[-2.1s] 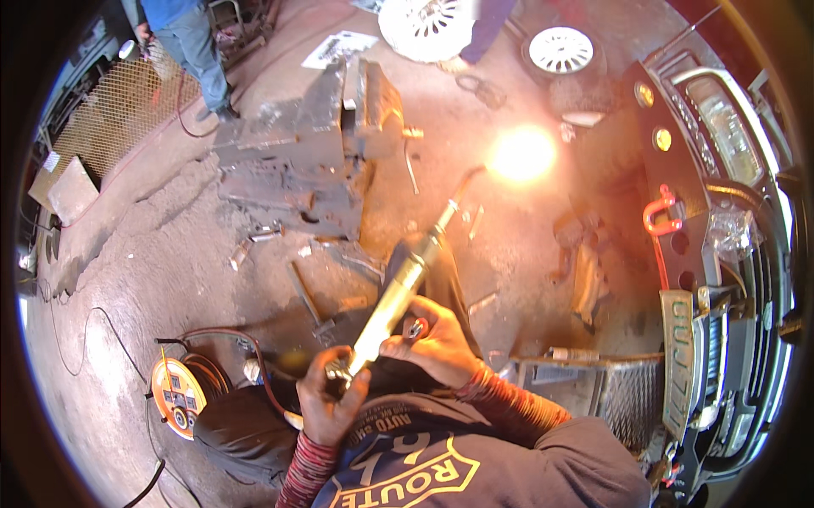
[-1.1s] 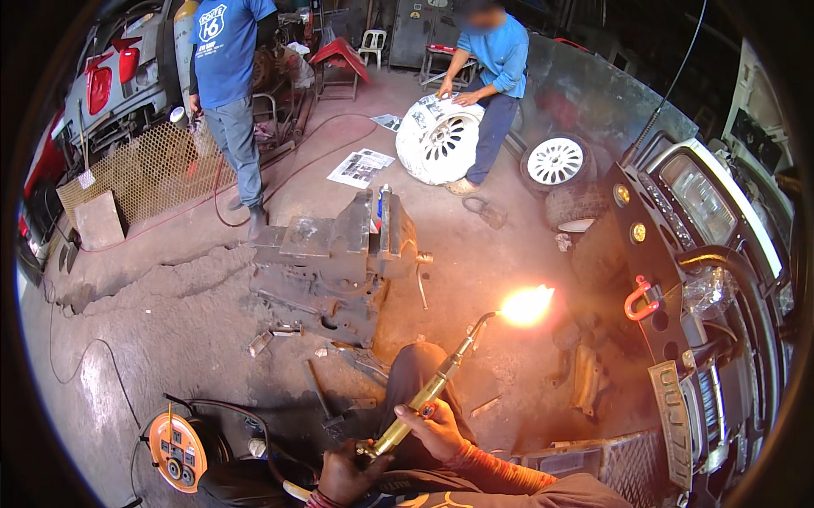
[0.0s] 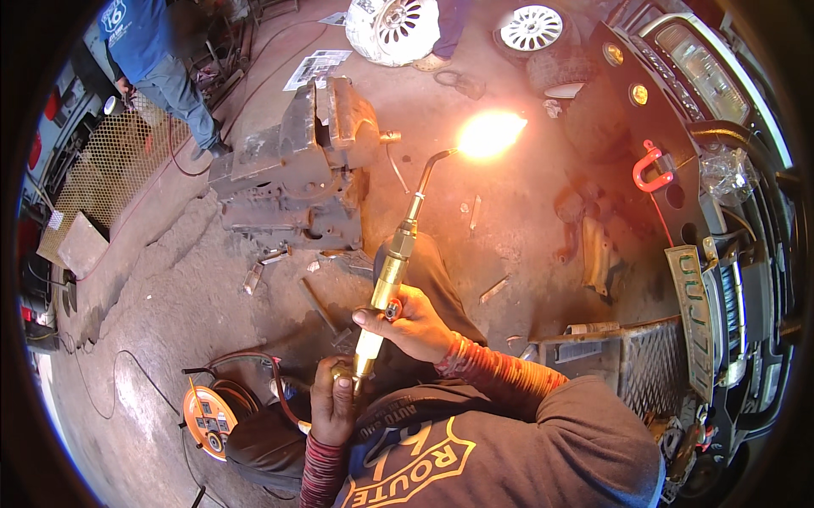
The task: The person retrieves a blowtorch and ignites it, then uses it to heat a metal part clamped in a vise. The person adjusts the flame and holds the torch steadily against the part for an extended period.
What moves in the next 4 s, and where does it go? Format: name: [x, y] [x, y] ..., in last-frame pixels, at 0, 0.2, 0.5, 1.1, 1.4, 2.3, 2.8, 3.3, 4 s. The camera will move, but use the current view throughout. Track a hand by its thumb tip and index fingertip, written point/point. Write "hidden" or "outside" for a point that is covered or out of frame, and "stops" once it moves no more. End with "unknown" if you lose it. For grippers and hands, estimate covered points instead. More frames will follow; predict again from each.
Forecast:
brass gas torch: [388, 279] [386, 277] [388, 278] [390, 281] [390, 280] [387, 282] [361, 283] [249, 239] [279, 236]
small orange lighter: [393, 310] [396, 352] [392, 349] [391, 352] [392, 353] [395, 355] [382, 335] [378, 307] [375, 288]
left hand: [347, 375]/[352, 360] [341, 374]/[349, 363] [336, 371]/[350, 364] [341, 377]/[350, 364] [341, 377]/[349, 364] [340, 380]/[350, 368] [305, 375]/[321, 360] [218, 318]/[244, 312] [224, 328]/[245, 333]
right hand: [362, 321]/[368, 319] [377, 367]/[364, 343] [370, 373]/[359, 367] [368, 374]/[360, 374] [369, 375]/[357, 369] [369, 379]/[357, 371] [362, 355]/[349, 344] [372, 324]/[377, 311] [380, 276]/[382, 261]

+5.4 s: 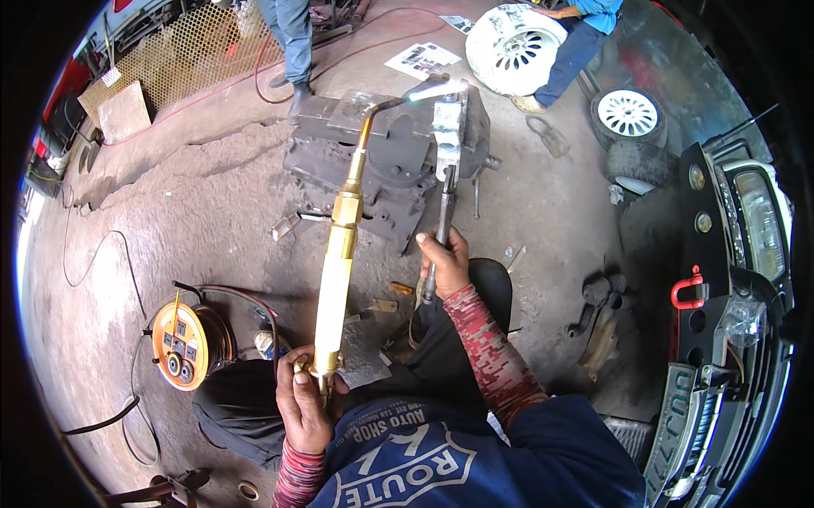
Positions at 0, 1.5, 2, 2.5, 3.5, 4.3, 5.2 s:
brass gas torch: [341, 244] [357, 209] [381, 233] [416, 234] [413, 243] [420, 234] [372, 234]
locking pliers: [441, 235] [439, 191] [443, 227] [423, 213] [439, 234] [454, 230] [439, 200]
bent shiny metal bracket: [446, 133] [430, 117] [448, 119] [449, 130] hidden hidden [440, 132]
left hand: [298, 370]/[316, 351] [314, 324]/[327, 312] [344, 317]/[350, 303] [360, 316]/[365, 305] [398, 324]/[380, 315] [390, 327]/[371, 320] [324, 352]/[320, 334]
right hand: [419, 237]/[429, 237] [424, 205]/[421, 204] [430, 195]/[422, 208] [444, 217]/[401, 208] [435, 226]/[416, 210] [435, 211]/[429, 212] [416, 212]/[426, 212]

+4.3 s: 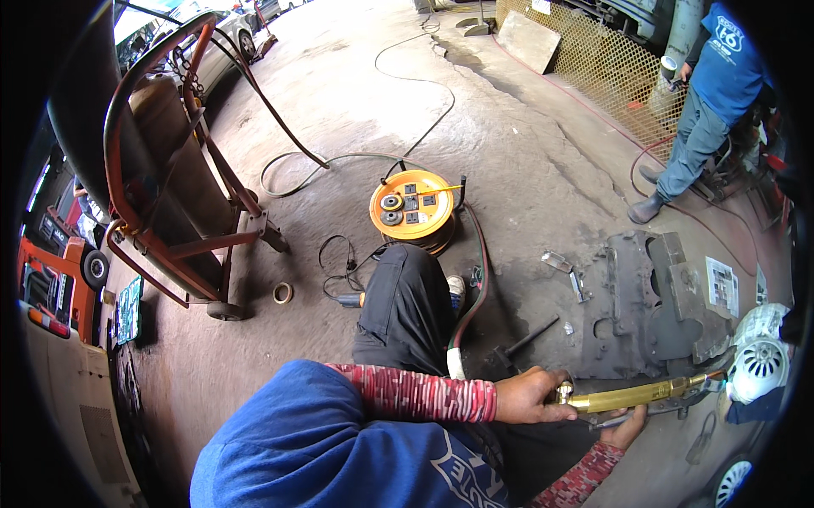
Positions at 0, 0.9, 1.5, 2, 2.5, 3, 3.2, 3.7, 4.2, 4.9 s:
brass gas torch: [632, 396] [636, 367] [644, 347] [635, 362] [642, 357] [642, 348] [642, 350] [642, 350] [641, 355] [645, 356]
locking pliers: [632, 417] [647, 391] [650, 389] [642, 405] [656, 388] [655, 389] [655, 385] stops
left hand: [571, 416]/[564, 396] [549, 379]/[554, 366] [569, 362]/[565, 363] [563, 368]/[569, 366] [554, 369]/[564, 363] [569, 363]/[564, 366] [569, 364]/[563, 369] [570, 363]/[564, 370] [568, 368]/[563, 373] [576, 370]/[574, 370]
right hand: [642, 394]/[639, 389] [632, 378]/[635, 386] [633, 383]/[635, 389] [650, 383]/[637, 389] [646, 383]/[643, 380] [645, 380]/[640, 387] [642, 377]/[639, 385] stops

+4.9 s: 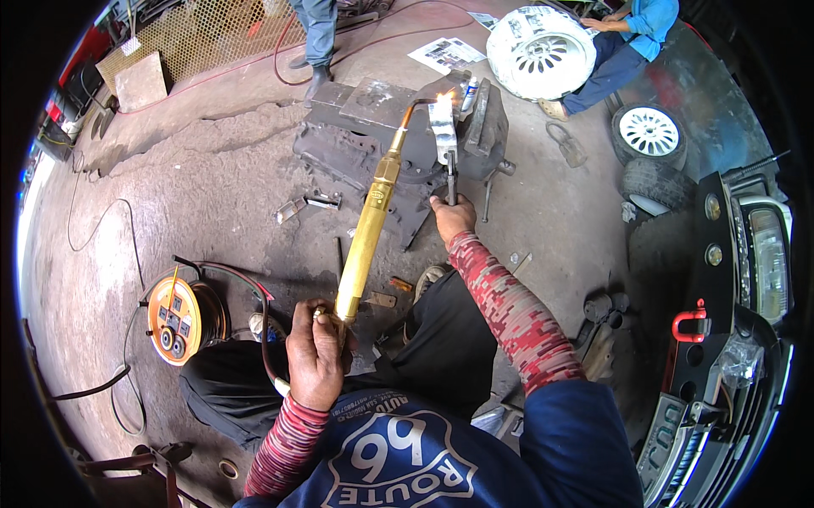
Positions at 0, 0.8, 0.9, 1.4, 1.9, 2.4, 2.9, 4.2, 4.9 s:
brass gas torch: [373, 213] [365, 212] [366, 212] [372, 212] [392, 225] [441, 275] [465, 281] [420, 270] [357, 252]
locking pliers: [452, 184] [452, 183] [452, 184] [451, 183] [447, 232] [471, 291] [500, 292] [448, 308] [433, 213]
bent shiny metal bracket: [443, 126] [443, 124] [442, 124] [442, 124] [479, 138] [547, 202] [569, 223] [512, 194] [437, 152]
left hand: [323, 313]/[334, 305] [317, 312]/[330, 308] [317, 313]/[329, 309] [322, 313]/[335, 309] [330, 326]/[328, 306] [407, 368]/[376, 343] [418, 360]/[404, 336] [379, 368]/[364, 338] [304, 359]/[320, 348]
right hand: [434, 197]/[441, 204] [432, 198]/[443, 200] [432, 198]/[443, 201] [431, 199]/[442, 201] [426, 212]/[435, 233] [441, 287]/[429, 268] [486, 273]/[458, 266] [423, 289]/[412, 278] [414, 222]/[417, 223]

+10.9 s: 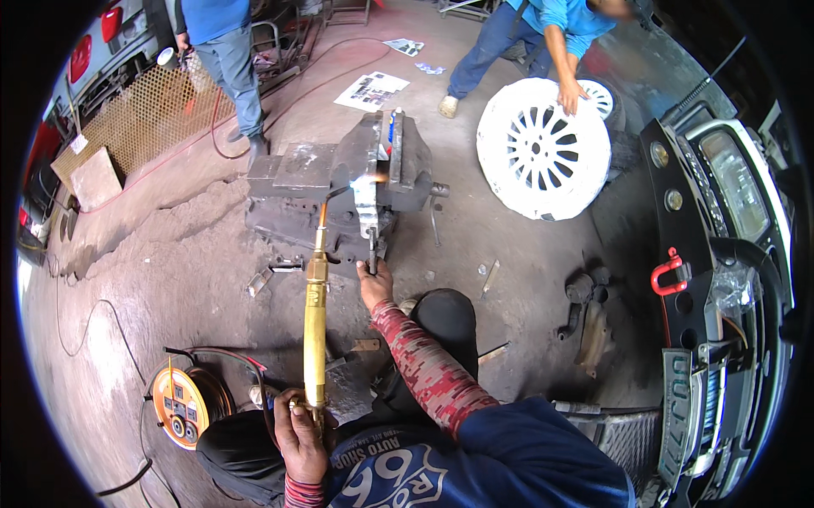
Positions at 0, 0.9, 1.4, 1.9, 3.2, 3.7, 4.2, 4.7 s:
brass gas torch: [315, 305] [297, 309] [313, 305] [317, 300] [328, 300] [329, 298] [323, 305] [312, 305]

